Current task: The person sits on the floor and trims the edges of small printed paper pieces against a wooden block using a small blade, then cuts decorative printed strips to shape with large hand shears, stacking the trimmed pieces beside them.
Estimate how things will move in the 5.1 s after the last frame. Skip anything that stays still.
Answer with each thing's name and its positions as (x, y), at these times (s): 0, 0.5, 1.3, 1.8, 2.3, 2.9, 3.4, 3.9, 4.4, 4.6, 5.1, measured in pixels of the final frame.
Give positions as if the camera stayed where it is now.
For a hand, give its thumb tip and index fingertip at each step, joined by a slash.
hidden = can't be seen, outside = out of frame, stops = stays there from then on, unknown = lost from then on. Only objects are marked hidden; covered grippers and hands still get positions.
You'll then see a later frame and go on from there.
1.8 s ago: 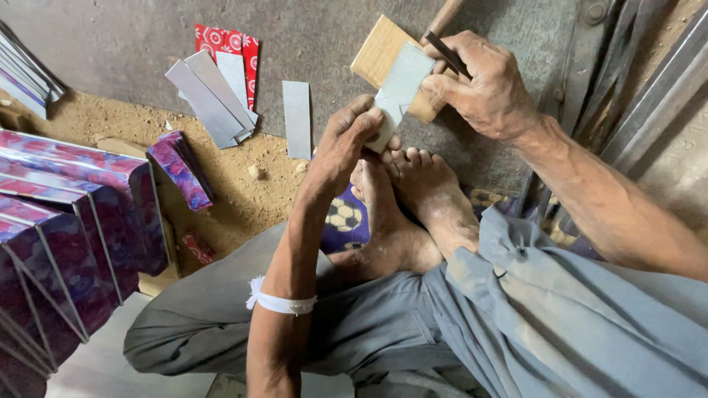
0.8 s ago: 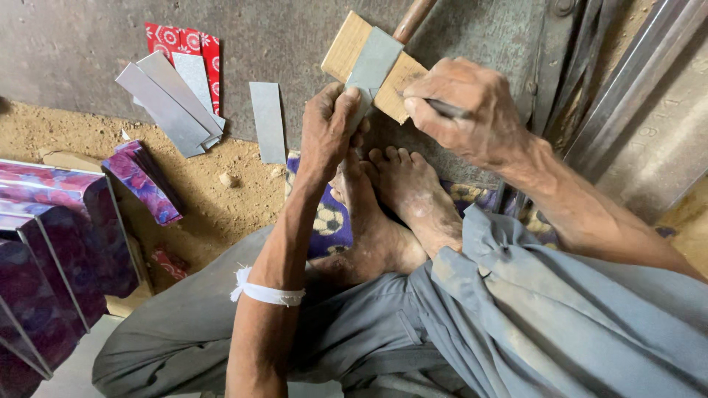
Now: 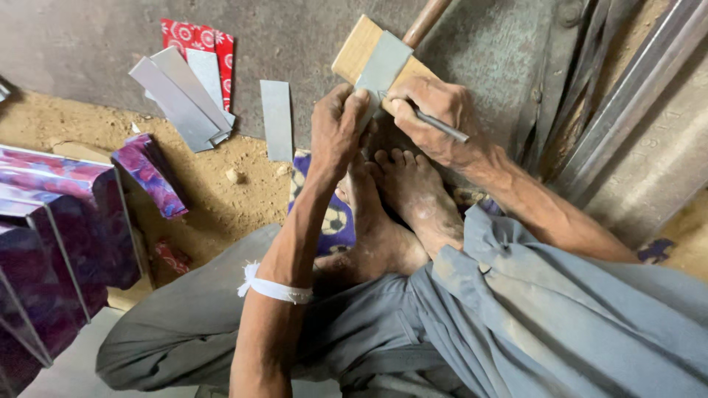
notched grey template: (377, 77) (351, 95) (319, 86) (285, 128) (276, 141) (273, 152) (306, 157) (306, 162) (321, 165) (325, 166) (335, 164)
thin dark metal scriber: (435, 123) (406, 149) (345, 130) (315, 114) (317, 143) (325, 113) (343, 122) (339, 126) (356, 112) (358, 111) (384, 101)
plain grey strip: hidden hidden hidden hidden hidden (302, 88) (161, 106) stops
plain grey strip: (277, 119) (277, 119) (277, 119) (277, 119) (277, 119) (277, 119) (203, 153) (265, 162) (299, 147) hidden hidden
left hand: (362, 91)/(371, 105) (332, 111)/(343, 123) (302, 110)/(313, 117) (275, 130)/(290, 136) (263, 155)/(284, 163) (192, 180)/(228, 178) (205, 174)/(179, 170) (244, 174)/(251, 176) (303, 175)/(323, 166) (315, 182)/(327, 149) (321, 173)/(342, 166)
right hand: (401, 100)/(402, 98) (365, 129)/(366, 125) (302, 109)/(309, 108) (267, 125)/(276, 120) (266, 153)/(281, 156) (276, 147)/(311, 158) (309, 154)/(322, 145) (309, 164)/(319, 94) (320, 146)/(332, 104) (328, 150)/(340, 123) (350, 132)/(357, 113)

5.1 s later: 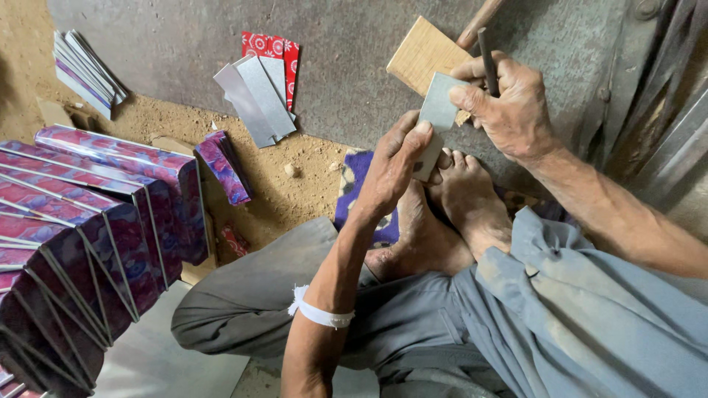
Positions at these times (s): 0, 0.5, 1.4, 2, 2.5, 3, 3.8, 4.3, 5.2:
notched grey template: (436, 124) (436, 108) (425, 75) (415, 71) (397, 91) (394, 91) (348, 105) (341, 115) (308, 181)
thin dark metal scriber: (488, 63) (491, 63) (504, 99) (462, 113) (444, 138) (448, 114) (347, 136) (346, 133) (400, 116)
left hand: (426, 129)/(441, 127) (419, 116)/(431, 124) (409, 86)/(414, 102) (398, 83)/(405, 98) (382, 102)/(387, 103) (379, 104)/(383, 103) (334, 120)/(341, 110) (336, 136)/(341, 119) (287, 170)/(312, 168)
right hand: (454, 93)/(459, 77) (464, 96)/(469, 61) (460, 93)/(462, 84) (425, 98)/(425, 90) (405, 121)/(407, 116) (399, 113)/(398, 105) (311, 134)/(318, 130) (309, 138)/(313, 136) (362, 125)/(365, 127)

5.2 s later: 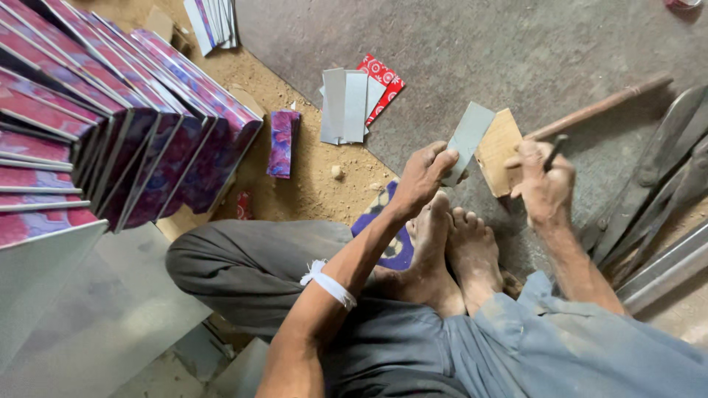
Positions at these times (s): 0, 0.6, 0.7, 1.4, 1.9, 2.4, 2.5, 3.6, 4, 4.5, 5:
notched grey template: (456, 168) (497, 168) (500, 172) (507, 171) (517, 167) (523, 171) (526, 169) (506, 127) (504, 127) (496, 132) (499, 134)
thin dark metal scriber: (553, 153) (542, 153) (545, 157) (552, 155) (560, 155) (573, 147) (582, 144) (564, 168) (543, 159) (537, 168) (541, 172)
plain grey strip: (468, 137) (337, 96) (355, 89) stops
purple floral printed strip: (282, 144) (282, 144) (282, 125) (341, 138) hidden hidden hidden (486, 149) stops
left hand: (453, 152)/(459, 162) (341, 117)/(327, 120) (317, 126)/(290, 119) (379, 125)/(376, 129) (520, 171)/(525, 167) (527, 168)/(533, 169) (521, 168)/(526, 172) (489, 132)/(489, 137) (488, 132)/(487, 136) (477, 137)/(480, 143) (480, 140)/(481, 145)
right hand: (526, 147)/(515, 152) (514, 168)/(513, 171) (516, 170)/(514, 175) (524, 170)/(520, 172) (530, 170)/(544, 152) (548, 159)/(545, 148) (557, 154)/(555, 145) (527, 157)/(527, 148) (516, 140)/(516, 133) (511, 150)/(506, 146) (511, 155)/(506, 150)

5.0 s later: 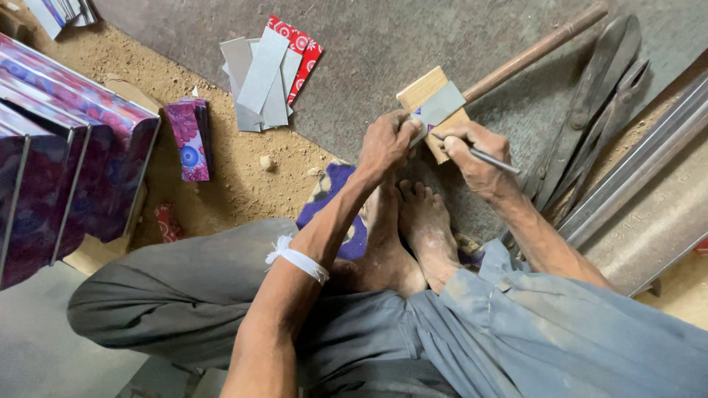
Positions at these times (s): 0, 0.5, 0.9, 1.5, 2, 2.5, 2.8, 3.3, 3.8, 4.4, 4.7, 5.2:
notched grey template: (434, 113) (433, 104) (423, 109) (429, 118) (437, 128) (451, 144) (461, 146) (430, 169) (444, 167) (459, 147) (445, 117) (445, 103)
thin dark metal scriber: (483, 156) (451, 144) (454, 134) (476, 135) (487, 117) (499, 130) (505, 132) (470, 152) (481, 142) (508, 121) (531, 107) (506, 145)
purple floral printed strip: (424, 118) (419, 111) (416, 113) (422, 116) (415, 101) (276, 72) stops
purple floral printed strip: (188, 140) (188, 140) (188, 140) (188, 140) (188, 140) (188, 117) (186, 125) (354, 164) (390, 215) (427, 163) (416, 134) (422, 125)
left hand: (414, 123)/(417, 126) (412, 120)/(415, 124) (403, 126)/(408, 129) (413, 129)/(415, 130) (411, 136)/(413, 138) (218, 130)/(179, 126) (221, 143)/(196, 145) (386, 157)/(387, 161) (449, 163)/(451, 156) (449, 155)/(447, 163) (437, 124)/(438, 129) (434, 111)/(433, 122)
right hand: (449, 140)/(444, 134) (427, 116)/(428, 113) (423, 120)/(423, 118) (437, 125)/(436, 130) (454, 125)/(453, 134) (469, 139)/(467, 148) (478, 140)/(476, 151) (449, 167)/(444, 167) (460, 154)/(460, 136) (487, 130)/(485, 125) (512, 104)/(504, 102) (477, 129)/(478, 124)

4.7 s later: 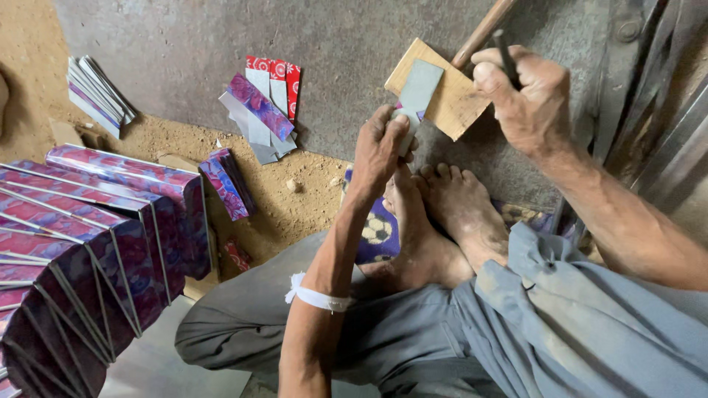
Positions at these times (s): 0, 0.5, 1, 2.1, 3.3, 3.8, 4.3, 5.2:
notched grey template: (414, 104) (418, 93) (422, 90) (437, 66) (443, 59) (269, 105) (352, 116) outside
thin dark metal scriber: (507, 61) (489, 118) (455, 121) (443, 113) (433, 119) (493, 139) (488, 152) outside
purple floral printed strip: (418, 114) (414, 101) (407, 104) (393, 95) (383, 107) (218, 97) (251, 104) (251, 104)
left hand: (404, 116)/(412, 118) (396, 102)/(405, 112) (388, 104)/(395, 113) (390, 109)/(392, 111) (379, 123)/(382, 121) (232, 138)/(232, 133) (362, 174)/(370, 178) (339, 194)/(331, 164)
right hand: (476, 69)/(472, 65) (446, 110)/(448, 103) (414, 112)/(417, 106) (403, 107)/(402, 99) (388, 122)/(388, 122) (448, 133)/(441, 138) (464, 161)/(449, 147) outside

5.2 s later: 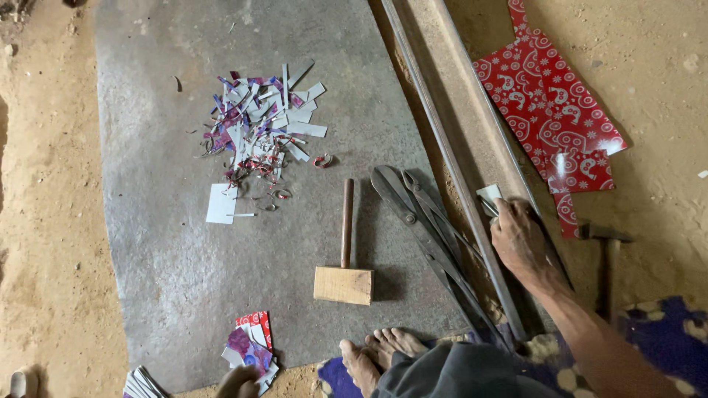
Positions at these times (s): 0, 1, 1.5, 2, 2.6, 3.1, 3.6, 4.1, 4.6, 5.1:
notched grey template: (490, 200) (517, 200) (517, 200) (517, 200) (517, 200) (517, 200) hidden hidden hidden hidden
long iron pliers: (440, 227) (424, 210) (279, 204) (269, 222) (264, 207) (256, 232) (269, 246) (282, 260) (319, 239) (314, 241)
large iron hand shears: (421, 234) (421, 234) (421, 234) (396, 212) (370, 192) (442, 80) (383, 131) (321, 147) (292, 161) (276, 171)
left hand: (256, 363)/(251, 348) (158, 345)/(157, 325) (200, 211)/(214, 208) (216, 209)/(218, 214) (235, 216)/(232, 222) (244, 254)/(245, 257) (257, 253)/(256, 249) (279, 246)/(274, 240) (276, 246)/(274, 239) (279, 234)/(275, 233)
right hand: (493, 218)/(496, 198) (391, 227)/(401, 221) (228, 213)/(235, 204) (336, 243)/(355, 222) (345, 234)/(358, 224) (310, 174)/(319, 162) (306, 124)/(309, 122) (292, 196)/(291, 192) (264, 195)/(264, 190) (255, 203)/(251, 190)

